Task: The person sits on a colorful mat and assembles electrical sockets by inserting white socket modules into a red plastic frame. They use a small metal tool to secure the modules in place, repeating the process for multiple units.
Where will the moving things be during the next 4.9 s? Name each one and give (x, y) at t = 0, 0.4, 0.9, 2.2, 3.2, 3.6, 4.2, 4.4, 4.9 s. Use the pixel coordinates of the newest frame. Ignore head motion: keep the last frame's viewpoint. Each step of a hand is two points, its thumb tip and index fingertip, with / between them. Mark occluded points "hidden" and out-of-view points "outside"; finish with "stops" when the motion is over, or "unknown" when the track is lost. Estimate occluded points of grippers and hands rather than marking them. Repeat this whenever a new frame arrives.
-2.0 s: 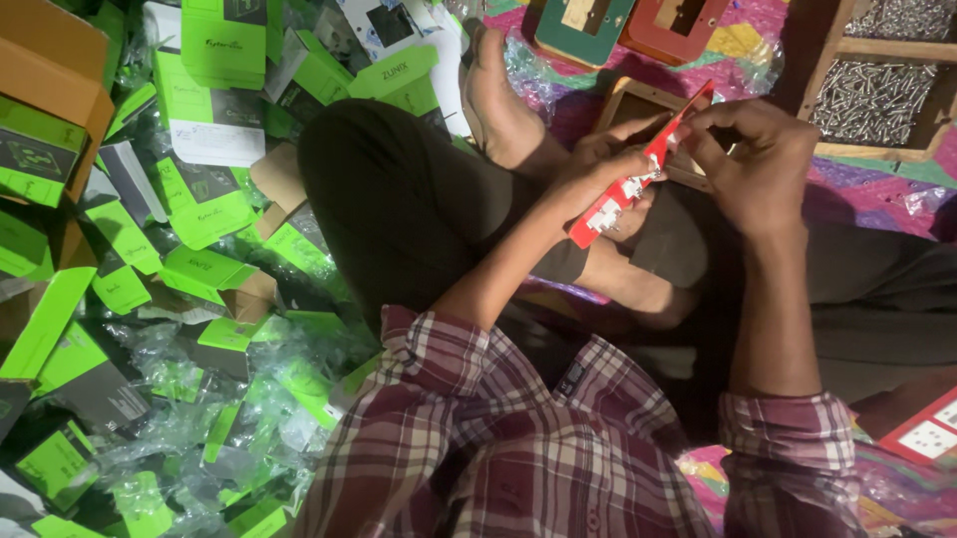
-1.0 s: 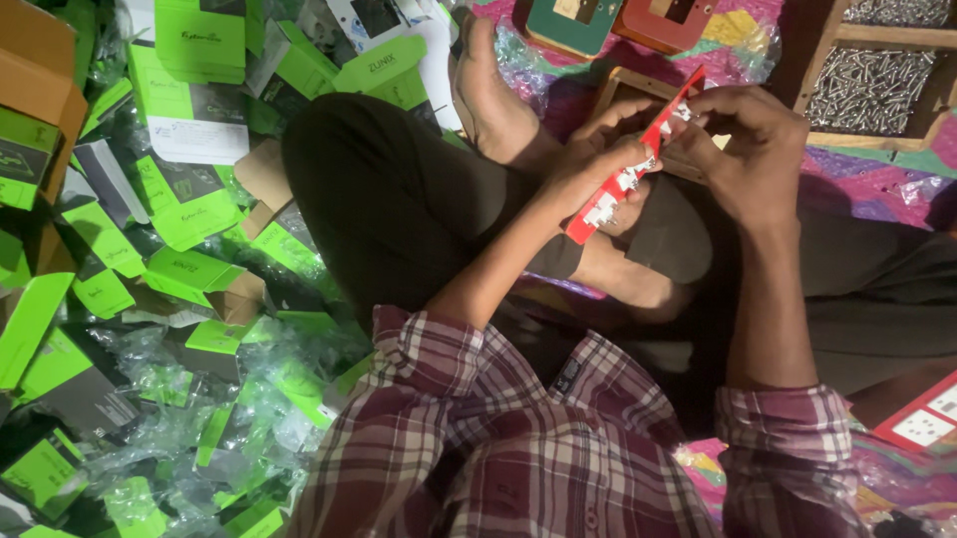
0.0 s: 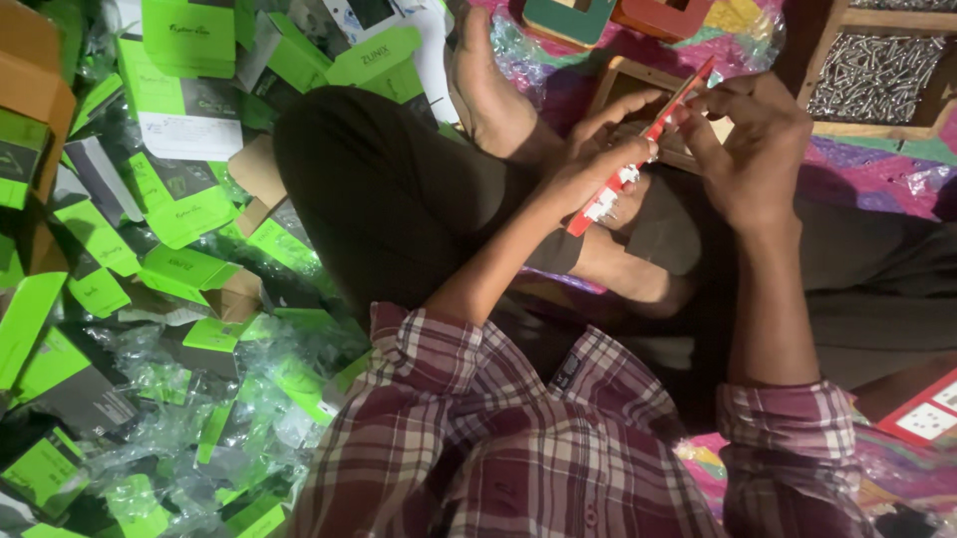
red faceplate with white sockets: (640, 148) (640, 149) (644, 150) (595, 109) (602, 98) (606, 104) (599, 109) (596, 109) (606, 109)
left hand: (646, 149)/(661, 97) (650, 152)/(662, 98) (654, 156)/(665, 101) (613, 122)/(610, 59) (624, 150)/(637, 97) (621, 137)/(630, 110) (614, 152)/(626, 122) (611, 155)/(622, 118) (620, 152)/(632, 115)
right hand: (689, 126)/(698, 115) (680, 122)/(692, 107) (710, 100)/(707, 107) (732, 85)/(717, 95) (695, 88)/(675, 118) (666, 95)/(654, 125) (687, 161)/(694, 151) (795, 76)/(789, 91) (855, 80)/(849, 79)

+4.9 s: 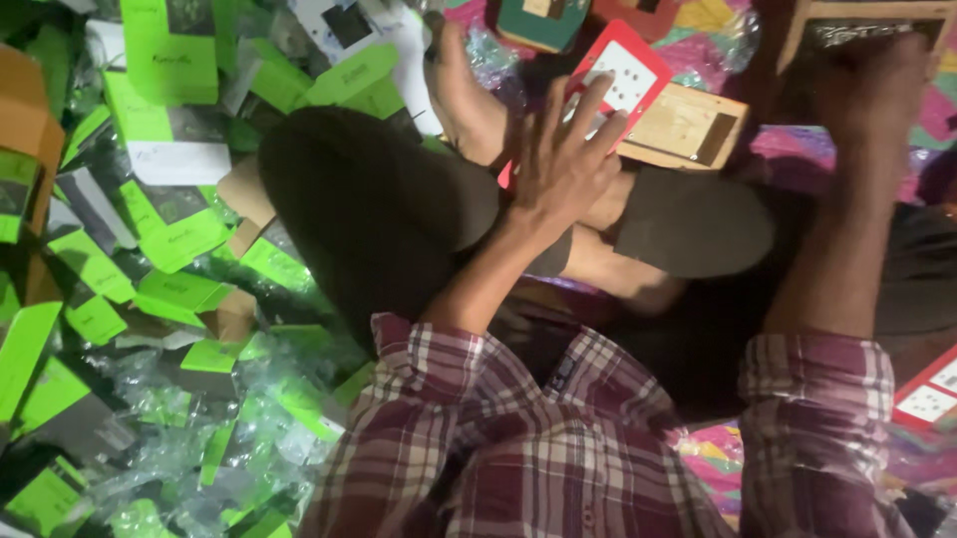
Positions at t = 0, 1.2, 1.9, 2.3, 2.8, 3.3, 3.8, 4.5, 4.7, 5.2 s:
red faceplate with white sockets: (589, 111) (592, 110) (599, 105) (609, 78) (606, 124) (611, 138) stops
left hand: (606, 152)/(616, 115) (614, 151)/(626, 115) (615, 156)/(633, 102) (623, 138)/(633, 74) (608, 126)/(609, 69) (617, 142)/(622, 89) (618, 140)/(621, 89) (624, 141)/(627, 87) stops
right hand: (835, 69)/(829, 68) (650, 95)/(653, 90) (664, 77)/(693, 73) (704, 73)/(688, 64) (713, 69)/(705, 78) (646, 86)/(655, 85) (644, 90)/(646, 94) (657, 98)/(663, 98) (656, 95)/(663, 96) (657, 106)/(666, 102)

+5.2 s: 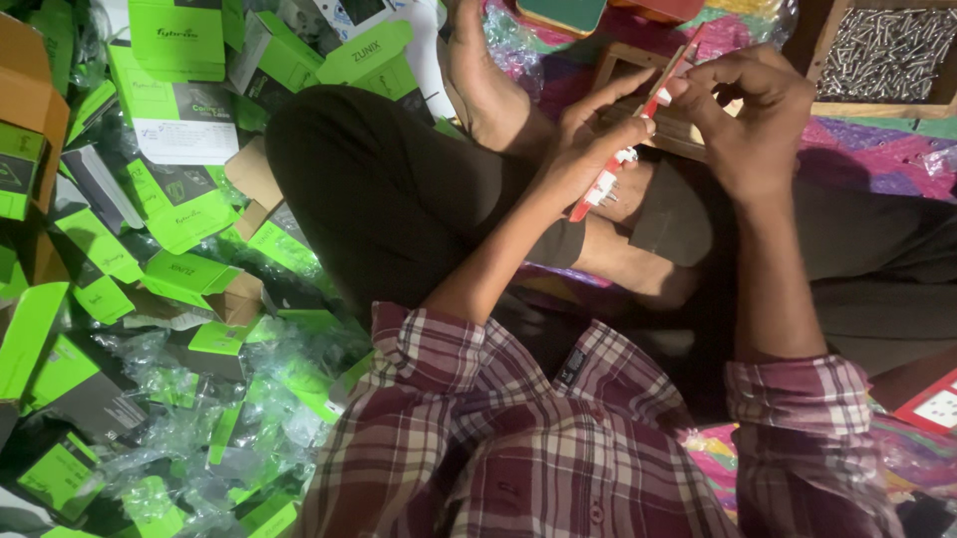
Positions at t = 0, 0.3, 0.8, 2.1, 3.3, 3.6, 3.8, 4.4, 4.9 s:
left hand: (644, 127)/(651, 70) (648, 129)/(652, 72) (648, 134)/(656, 71) (654, 132)/(660, 69) (652, 125)/(652, 63) (642, 117)/(636, 51) (636, 112)/(629, 44) (648, 118)/(642, 53) (647, 115)/(640, 52)
right hand: (679, 93)/(689, 89) (685, 94)/(686, 92) (695, 84)/(693, 84) (723, 51)/(720, 72) (678, 84)/(685, 77) (761, 60)/(752, 68) (709, 103)/(704, 98) (668, 132)/(670, 109) (667, 124)/(669, 115)

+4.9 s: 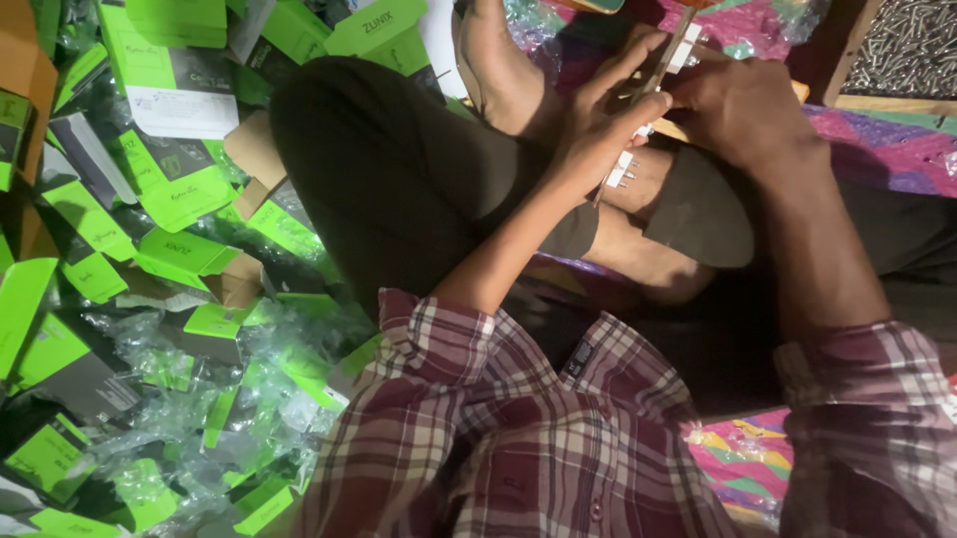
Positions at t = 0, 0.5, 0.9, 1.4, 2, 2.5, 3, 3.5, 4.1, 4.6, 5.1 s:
red faceplate with white sockets: (648, 100) (648, 98) (650, 104) (647, 108) (648, 104) (648, 106) (650, 108) (653, 111) (656, 119) (656, 124) (651, 116)
left hand: (659, 103)/(655, 37) (661, 98)/(657, 29) (661, 110)/(666, 42) (661, 112)/(659, 43) (657, 108)/(662, 37) (660, 113)/(663, 42) (661, 113)/(661, 44) (663, 118)/(669, 49) (679, 122)/(685, 60) (666, 127)/(676, 61) (663, 126)/(669, 58)
right hand: (677, 114)/(679, 104) (707, 87)/(708, 82) (705, 51)/(710, 53) (687, 60)/(698, 56) (695, 58)/(700, 51) (699, 63)/(705, 64) (702, 63)/(704, 62) (701, 51)/(719, 66) (749, 28)/(739, 51) (737, 37)/(744, 40) (712, 49)/(726, 24)

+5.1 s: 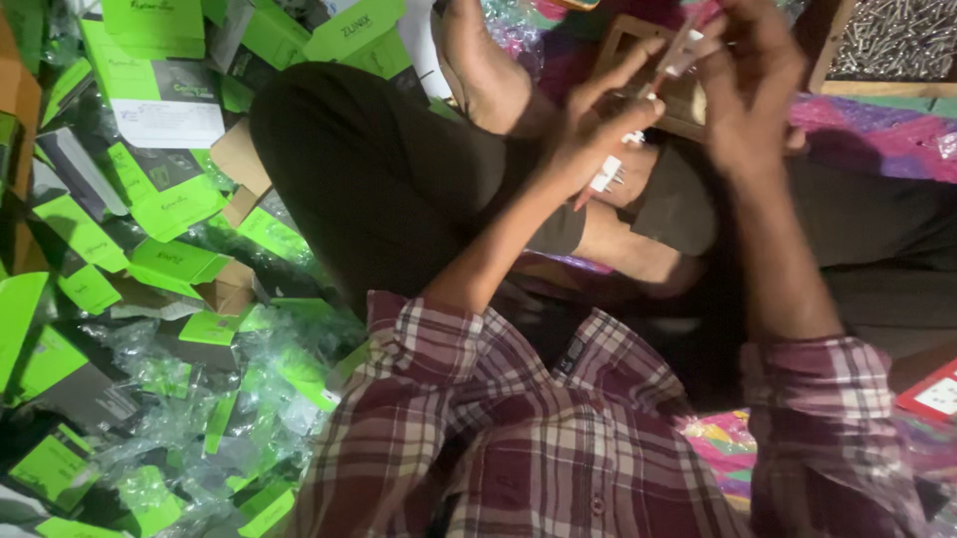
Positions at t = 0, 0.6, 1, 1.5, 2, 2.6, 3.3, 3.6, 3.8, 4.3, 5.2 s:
red faceplate with white sockets: (641, 108) (644, 110) (635, 116) (626, 88) (620, 83) (670, 74) (624, 69) outside outside outside outside
wooden socket box with orange sides: (682, 84) (682, 84) (682, 84) (682, 84) (682, 84) (682, 84) (682, 84) (666, 84) (666, 82) outside (665, 58)
left hand: (655, 117)/(659, 48) (653, 116)/(654, 55) (645, 114)/(652, 65) (593, 61)/(662, 65) (590, 42)/(646, 50) (652, 120)/(748, 35) (599, 106)/(648, 10) (544, 35)/outside outside outside (558, 9)/outside
right hand: (700, 38)/(713, 12) (701, 26)/outside (703, 34)/(699, 13) (853, 17)/outside (714, 81)/(691, 19) (953, 73)/(911, 36) (891, 55)/(848, 53) (616, 126)/(633, 97) (590, 105)/(601, 90) outside (606, 110)/(609, 90)

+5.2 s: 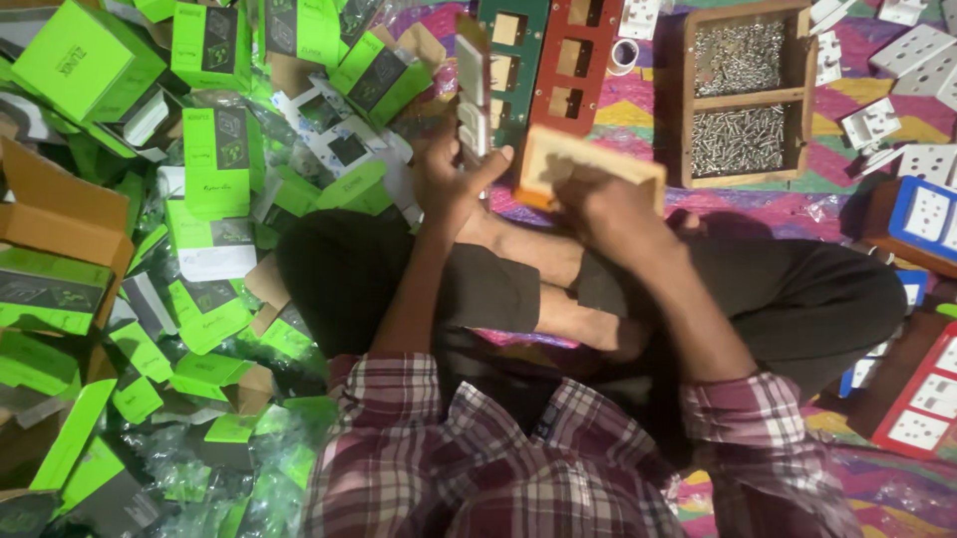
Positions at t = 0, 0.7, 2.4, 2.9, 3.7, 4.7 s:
red faceplate with white sockets: (474, 93) (575, 187) outside outside stops
wooden socket box with orange sides: (591, 176) (593, 219) hidden outside stops
left hand: (510, 152)/(480, 104) (571, 242)/(602, 173) (515, 3)/outside (469, 48)/(446, 3) (464, 68)/outside (418, 194)/(422, 155)
right hand: (565, 218)/(564, 203) (672, 196)/(675, 188) (596, 247)/(605, 223) (752, 131)/(770, 109) (721, 146)/(740, 136) (739, 130)/(754, 130)

